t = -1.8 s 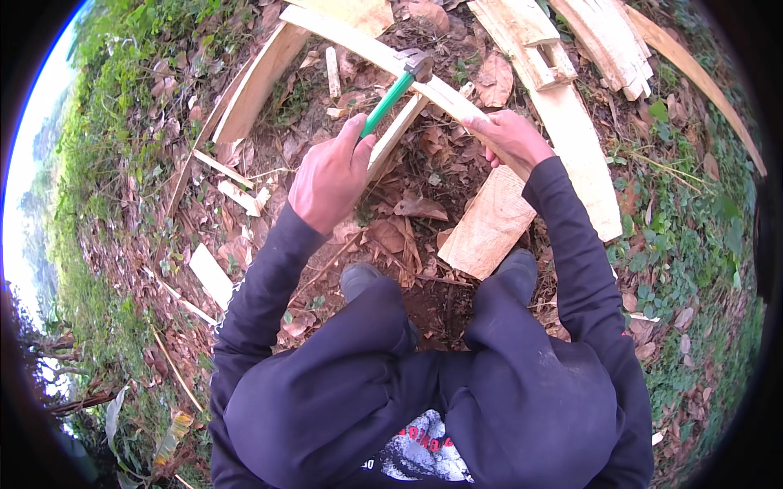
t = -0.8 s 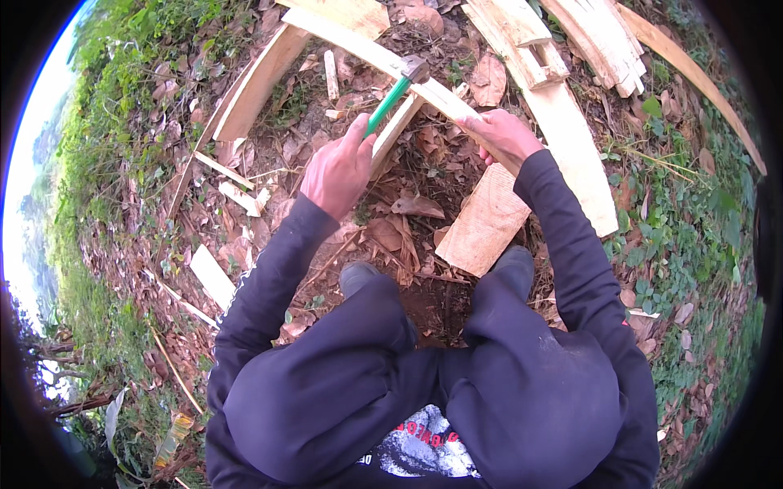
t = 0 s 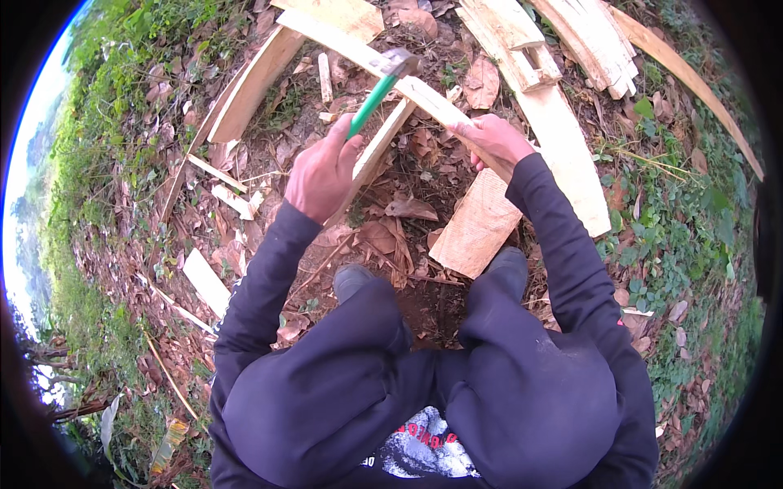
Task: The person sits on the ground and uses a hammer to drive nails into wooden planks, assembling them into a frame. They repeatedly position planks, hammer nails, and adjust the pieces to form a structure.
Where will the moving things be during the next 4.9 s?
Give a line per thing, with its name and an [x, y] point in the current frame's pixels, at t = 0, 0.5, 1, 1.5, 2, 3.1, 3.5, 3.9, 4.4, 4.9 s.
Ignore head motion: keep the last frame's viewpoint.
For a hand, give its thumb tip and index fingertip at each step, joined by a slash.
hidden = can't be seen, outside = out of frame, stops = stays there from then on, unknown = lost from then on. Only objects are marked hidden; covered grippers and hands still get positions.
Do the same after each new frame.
green-handled claw hammer: [374, 97] [375, 99] [357, 101] [337, 102] [319, 136] [316, 139] [335, 132] [330, 137] [305, 155] [307, 170]
long narrow wooden plank: [421, 93] [424, 92] [418, 93] [412, 94] [404, 93] [383, 90] [395, 83] [396, 84] [393, 90] [389, 88]
short wide wooden board: [371, 154] [371, 154] [371, 154] [371, 154] [350, 155] [339, 153] [339, 137] [339, 137] [348, 146] [333, 162]
left hand: [355, 139]/[346, 110] [358, 142]/[353, 114] [350, 141]/[341, 108] [332, 146]/[320, 122] [339, 181]/[316, 169] [314, 170]/[310, 161] [335, 163]/[328, 167] [336, 169]/[327, 175] [325, 191]/[304, 185] [321, 206]/[308, 195]
right hand: [453, 120]/[464, 136] [453, 125]/[463, 140] [447, 125]/[462, 140] [441, 124]/[453, 142] [421, 111]/[441, 128] [420, 123]/[436, 145] [436, 123]/[451, 148] [442, 125]/[453, 147] [434, 130]/[449, 147] [412, 106]/[436, 125]

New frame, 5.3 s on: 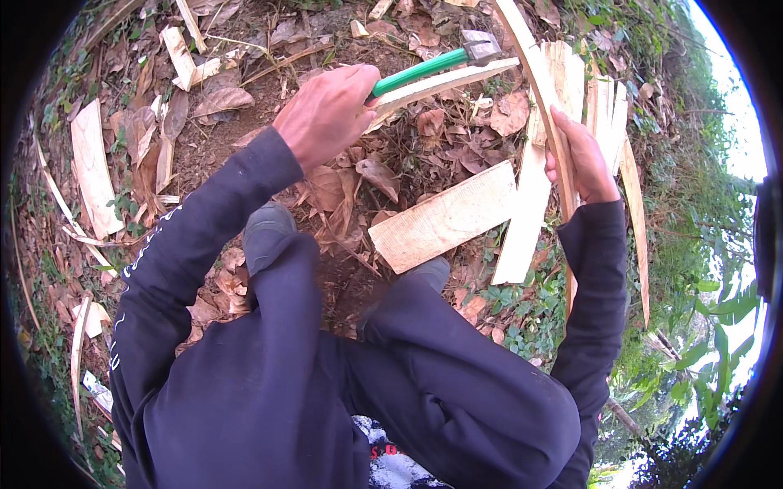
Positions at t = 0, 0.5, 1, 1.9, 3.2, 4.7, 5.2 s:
green-handled claw hammer: [420, 70] [430, 91] [474, 92] [496, 105] [464, 121] [483, 111] [599, 70]
long narrow wooden plank: [543, 88] [515, 98] [548, 104] [564, 118] [544, 103] [545, 101] [548, 94]
short wide wooden board: [422, 90] [428, 103] [492, 109] [518, 121] [466, 118] [487, 124] [567, 140]
left hand: [372, 110]/[364, 94] [388, 127]/[385, 102] [453, 131]/[451, 109] [478, 148]/[480, 128] [421, 145]/[440, 119] [458, 142]/[445, 126] [577, 90]/[563, 75]
right hand: [553, 107]/[544, 132] [524, 133]/[512, 152] [558, 142]/[537, 152] [571, 152]/[549, 159] [555, 141]/[536, 158] stops

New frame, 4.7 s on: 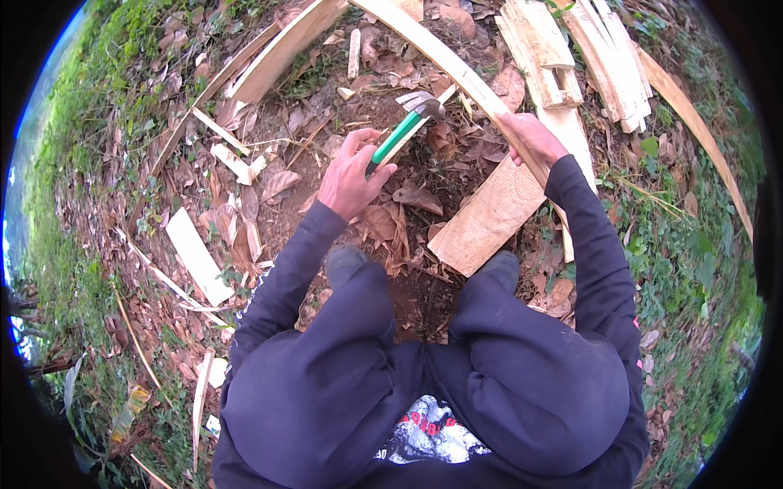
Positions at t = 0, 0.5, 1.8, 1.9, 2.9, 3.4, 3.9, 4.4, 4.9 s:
green-handled claw hammer: [398, 133] [426, 52] [446, 67] [448, 54] [395, 79] [395, 99] [419, 44] [441, 62] [447, 94]
long narrow wooden plank: [471, 83] [472, 75] [468, 74] [472, 72] [459, 70] [458, 74] [464, 74] [471, 76] [462, 86]
short wide wooden board: [401, 142] [420, 127] [420, 127] [420, 127] [405, 127] [406, 128] [401, 136] stops
left hand: [388, 165]/[378, 158] [409, 87]/[399, 83] [423, 87]/[422, 67] [423, 82]/[422, 60] [404, 130]/[377, 114] [393, 140]/[371, 127] [399, 79]/[390, 77] [426, 94]/[418, 71] [417, 119]/[408, 113]

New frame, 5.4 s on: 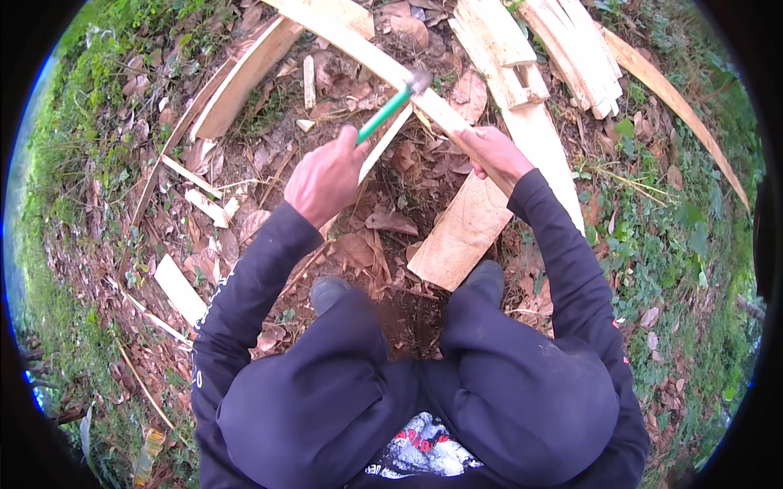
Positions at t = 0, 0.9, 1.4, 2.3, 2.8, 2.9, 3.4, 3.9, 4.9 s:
green-handled claw hammer: [385, 112] [371, 121] [375, 125] [361, 81] [350, 88] [353, 116] [231, 149] [231, 232] [194, 246]
long narrow wooden plank: [425, 98] [411, 95] [423, 108] [424, 98] [422, 105] [415, 108] [387, 95] [378, 78] [377, 74]
left hand: [361, 147]/[347, 151] [364, 142]/[348, 149] [366, 144]/[350, 150] [366, 104]/[353, 116] [364, 118]/[345, 132] [354, 135]/[341, 150] [240, 168]/[251, 182] [236, 243]/[243, 248] [283, 214]/[274, 188]
right hand: [458, 131]/[459, 148] [446, 134]/[448, 151] [446, 134]/[449, 152] [449, 125]/[450, 143] [441, 133]/[445, 149] [437, 135]/[443, 154] [410, 136]/[423, 148] [395, 136]/[405, 140] [424, 171]/[438, 161]

